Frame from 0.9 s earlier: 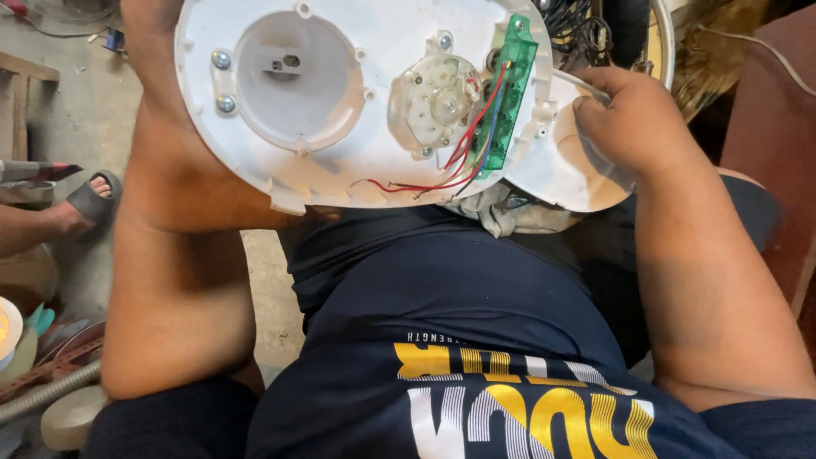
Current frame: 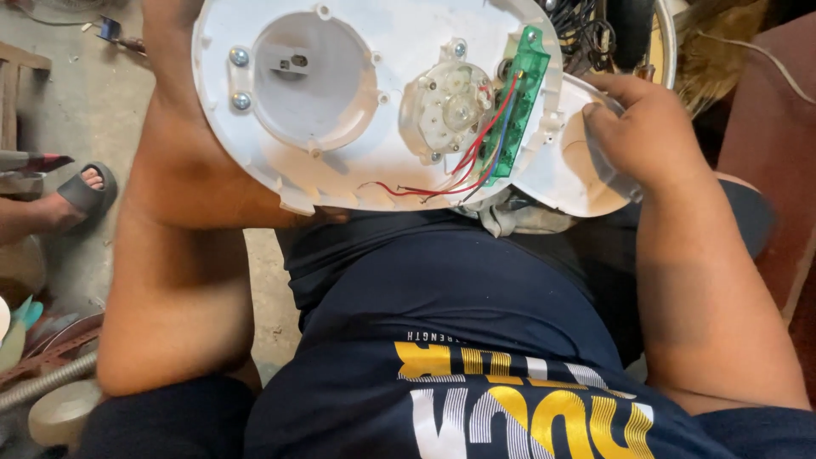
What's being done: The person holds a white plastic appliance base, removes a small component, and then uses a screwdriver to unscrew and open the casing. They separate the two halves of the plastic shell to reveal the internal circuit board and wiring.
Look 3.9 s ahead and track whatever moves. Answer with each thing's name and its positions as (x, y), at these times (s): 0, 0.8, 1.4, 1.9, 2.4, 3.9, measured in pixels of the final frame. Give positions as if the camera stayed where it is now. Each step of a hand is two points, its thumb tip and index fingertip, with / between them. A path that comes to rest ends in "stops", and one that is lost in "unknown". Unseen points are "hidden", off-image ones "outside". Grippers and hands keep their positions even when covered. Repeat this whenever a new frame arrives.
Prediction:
white oval appliance housing with green switch panel and wires: (377, 92) (380, 90) (343, 67) (289, 39) (436, 88) (468, 168)
small white plastic cover: (580, 148) (587, 139) (663, 69) (553, 114) hidden hidden
left hand: (338, 222)/outside (330, 226)/outside (292, 187)/(200, 46) (241, 174)/(247, 115) (390, 222)/outside (384, 137)/(344, 7)
right hand: (596, 110)/(589, 83) (606, 100)/(598, 76) (740, 39)/(754, 14) (520, 154)/(503, 136) (530, 166)/(545, 121) (530, 304)/(576, 210)

